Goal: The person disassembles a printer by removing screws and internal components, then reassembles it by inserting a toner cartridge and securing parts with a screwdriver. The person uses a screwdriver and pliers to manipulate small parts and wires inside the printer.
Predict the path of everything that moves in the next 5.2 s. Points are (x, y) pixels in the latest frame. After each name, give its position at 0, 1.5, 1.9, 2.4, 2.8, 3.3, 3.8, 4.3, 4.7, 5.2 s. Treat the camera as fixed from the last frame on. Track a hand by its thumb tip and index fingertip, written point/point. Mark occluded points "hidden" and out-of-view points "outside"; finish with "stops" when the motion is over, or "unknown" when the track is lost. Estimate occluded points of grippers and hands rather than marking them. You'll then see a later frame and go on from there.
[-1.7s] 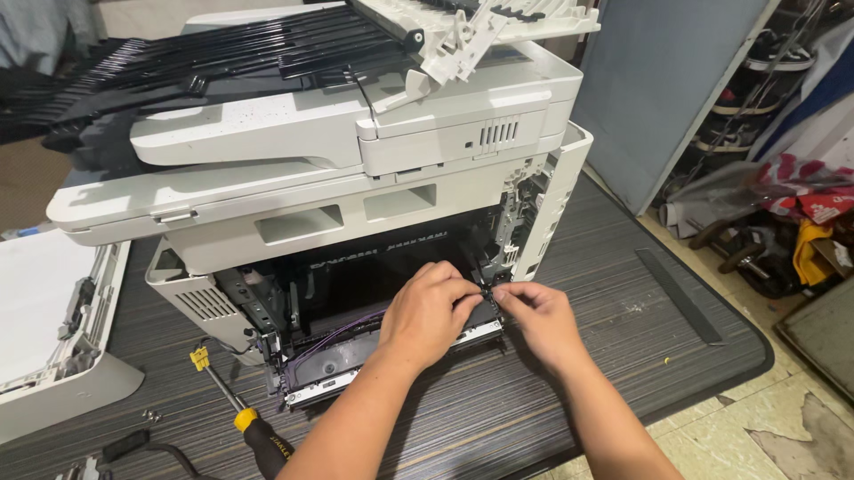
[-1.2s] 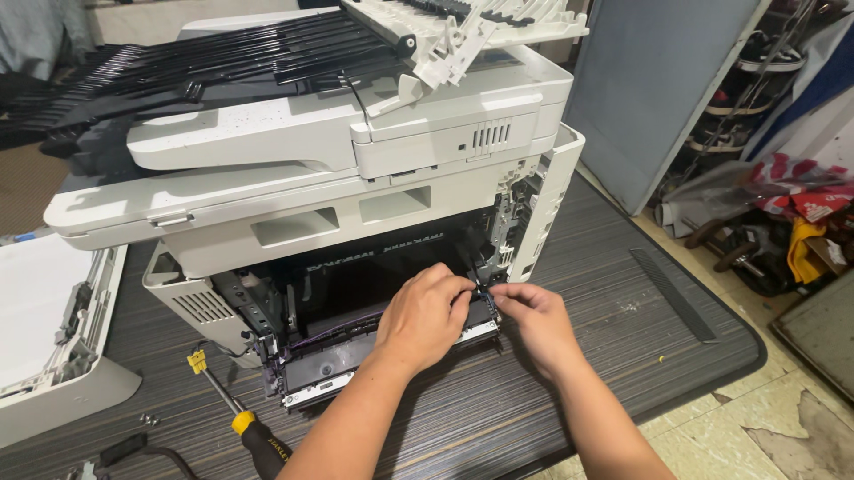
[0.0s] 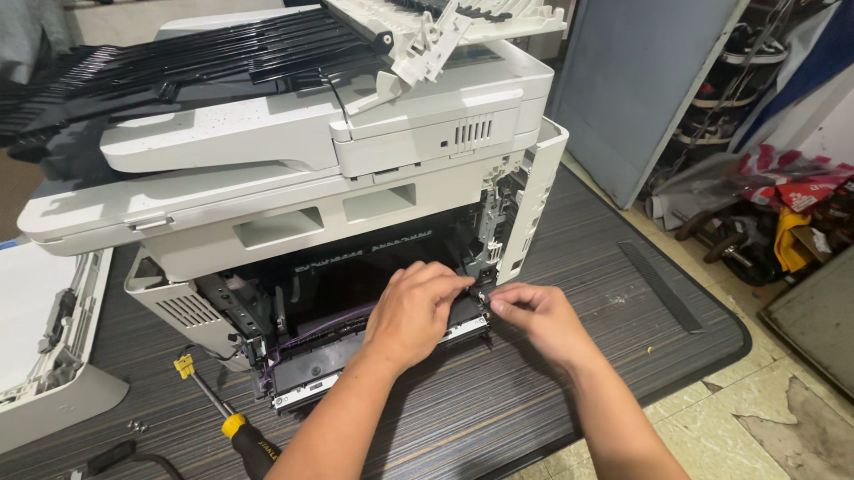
purple wire: (324, 328) (324, 330) (323, 329) (324, 330) (326, 330) (376, 300) (245, 367) (229, 379) (233, 381) (242, 378)
left hand: (452, 294)/(469, 285) (460, 302)/(459, 294) (453, 300)/(455, 296) (449, 304)/(455, 299) (449, 307)/(460, 298) (335, 310)/(347, 304) (220, 376)/(227, 366) (233, 381)/(231, 376) (222, 383)/(224, 376) (249, 381)/(243, 377)
right hand: (495, 306)/(489, 304) (479, 292)/(476, 289) (480, 296)/(473, 286) (479, 301)/(472, 289) (480, 299)/(475, 287) (457, 308)/(475, 290) (264, 415)/(264, 370) (240, 425)/(245, 368) (254, 427)/(254, 378) (255, 426)/(257, 381)

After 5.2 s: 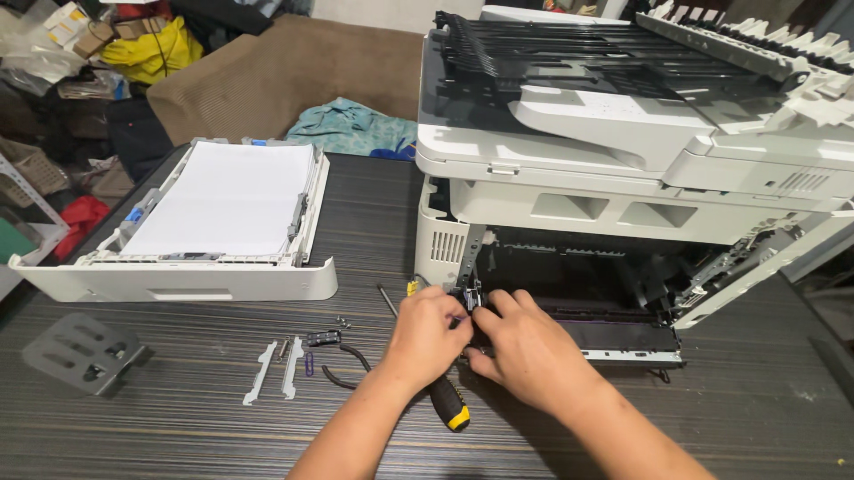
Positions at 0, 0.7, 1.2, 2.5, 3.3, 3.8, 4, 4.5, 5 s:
purple wire: (460, 317) (467, 301) (466, 301) (465, 301) (459, 304) (462, 305) (463, 301) (465, 298) (472, 295)
left hand: (467, 322)/(460, 317) (454, 310)/(453, 305) (459, 300)/(456, 301) (456, 295)/(455, 296) (451, 310)/(455, 308) (454, 313)/(460, 304) (453, 313)/(458, 295) (456, 293)/(455, 288) (454, 291)/(463, 284)

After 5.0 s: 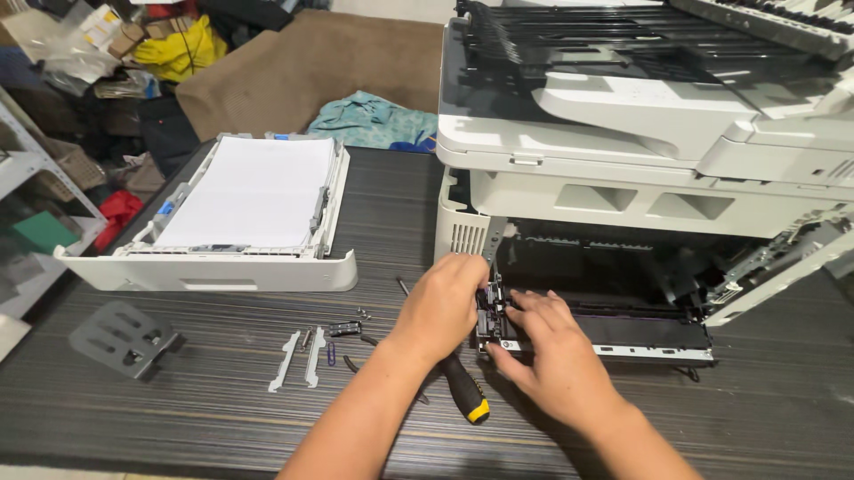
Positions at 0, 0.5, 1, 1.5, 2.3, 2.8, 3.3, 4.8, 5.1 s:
purple wire: (486, 291) (482, 294) (480, 291) (481, 289) (492, 286) (585, 308) stops
white plastic link arm: (315, 357) (315, 357) (315, 357) (315, 357) (315, 357) (314, 348) (314, 338) (722, 329) (714, 330)
left hand: (469, 287)/(478, 279) (473, 309)/(469, 302) (481, 306)/(477, 293) (479, 304)/(479, 297) (487, 269)/(485, 264) (338, 315)/(334, 313) (304, 355)/(299, 353) (713, 329)/(709, 310) (715, 327)/(713, 301)
right hand: (492, 352)/(511, 312) (493, 348)/(513, 315) (490, 347)/(510, 313) (491, 347)/(512, 313) (492, 347)/(513, 313) (491, 339)/(512, 307) (479, 360)/(486, 344) (736, 329)/(732, 331) (729, 328)/(720, 331)

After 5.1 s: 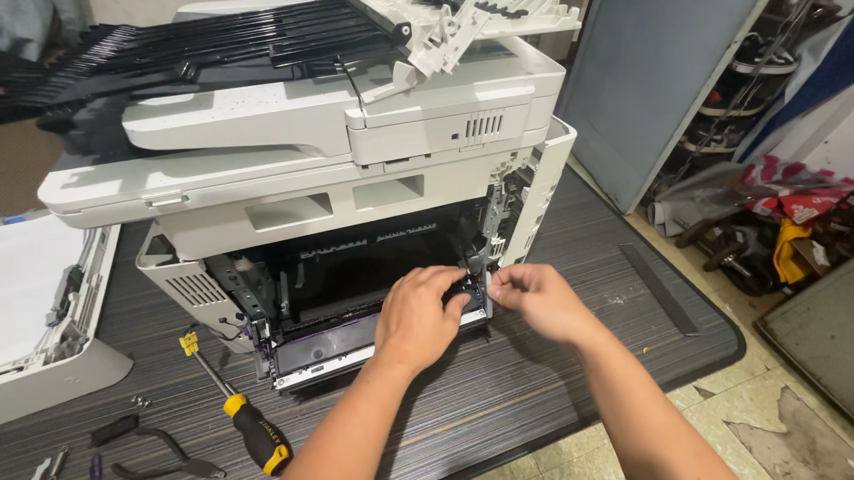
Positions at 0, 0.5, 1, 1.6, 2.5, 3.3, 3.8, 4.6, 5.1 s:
black pliers: (173, 461) (173, 461) (173, 461) (173, 461) (173, 461) (173, 461) (152, 452) (180, 431) (307, 360)
left hand: (465, 298)/(461, 274) (463, 300)/(460, 269) (459, 302)/(456, 267) (458, 286)/(452, 264) (443, 293)/(445, 266) (7, 455)/(23, 431) (49, 455)/(50, 445) (136, 411)/(145, 401) (253, 347)/(269, 332)
right hand: (492, 290)/(489, 295) (478, 273)/(486, 294) (486, 268)/(482, 264) (477, 267)/(481, 264) (484, 270)/(482, 263) (158, 433)/(152, 417) (129, 479)/(137, 453) (151, 458)/(151, 434) (269, 389)/(265, 361)

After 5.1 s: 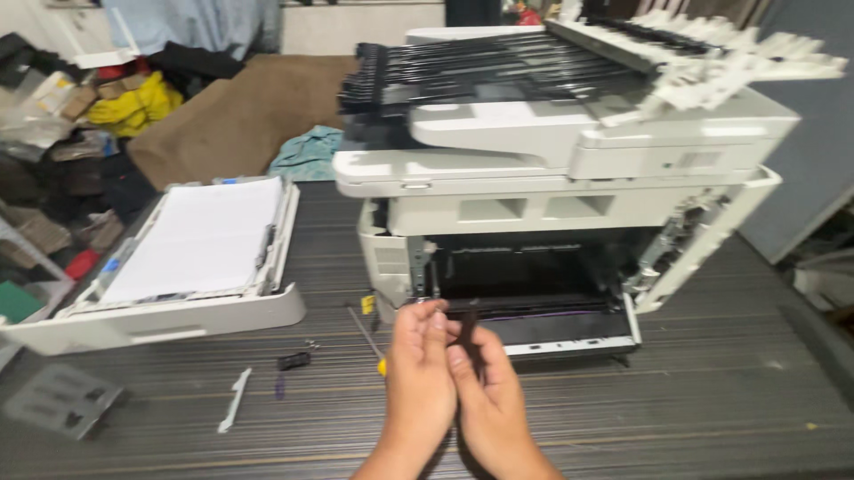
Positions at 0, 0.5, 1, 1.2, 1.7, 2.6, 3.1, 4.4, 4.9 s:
black pliers: (467, 340) (553, 353) (603, 356) (603, 363) (600, 361) (663, 347) (654, 342) (640, 330) (637, 334)
small metal spring: hidden (534, 310) (577, 319) (576, 327) (579, 323) (680, 308) (680, 292) (657, 293) (650, 291)
left hand: (439, 317)/(448, 307) (518, 316)/(527, 304) (571, 324)/(580, 315) (565, 327)/(576, 322) (569, 328)/(581, 326) (667, 317)/(665, 303) (644, 297)/(616, 282) (663, 312)/(635, 277) (647, 302)/(626, 282)
right hand: (451, 356)/(446, 332) (551, 369)/(557, 370) (609, 371)/(627, 379) (618, 377)/(633, 383) (615, 378)/(633, 384) (695, 356)/(697, 392) (676, 322)/(678, 347) (662, 320)/(660, 351) (649, 315)/(656, 344)

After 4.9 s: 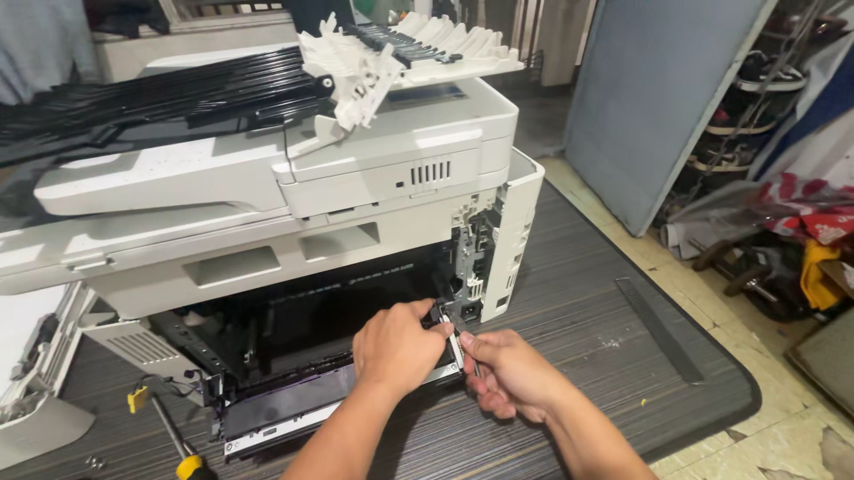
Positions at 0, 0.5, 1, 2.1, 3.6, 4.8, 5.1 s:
black pliers: (470, 353) (470, 357) (471, 358) (496, 366) outside outside outside
white plastic link arm: outside outside outside outside outside (151, 461) (153, 449)
left hand: (448, 327)/(436, 305) (444, 315)/(438, 311) (446, 320)/(431, 303) (447, 318)/(441, 307) outside (192, 439)/(195, 433) (199, 440)/(200, 433)
right hand: (463, 336)/(471, 367) (465, 331)/(470, 362) (461, 336)/(471, 365) (486, 333)/(483, 361) outside (243, 411)/(230, 398) (259, 410)/(248, 400)

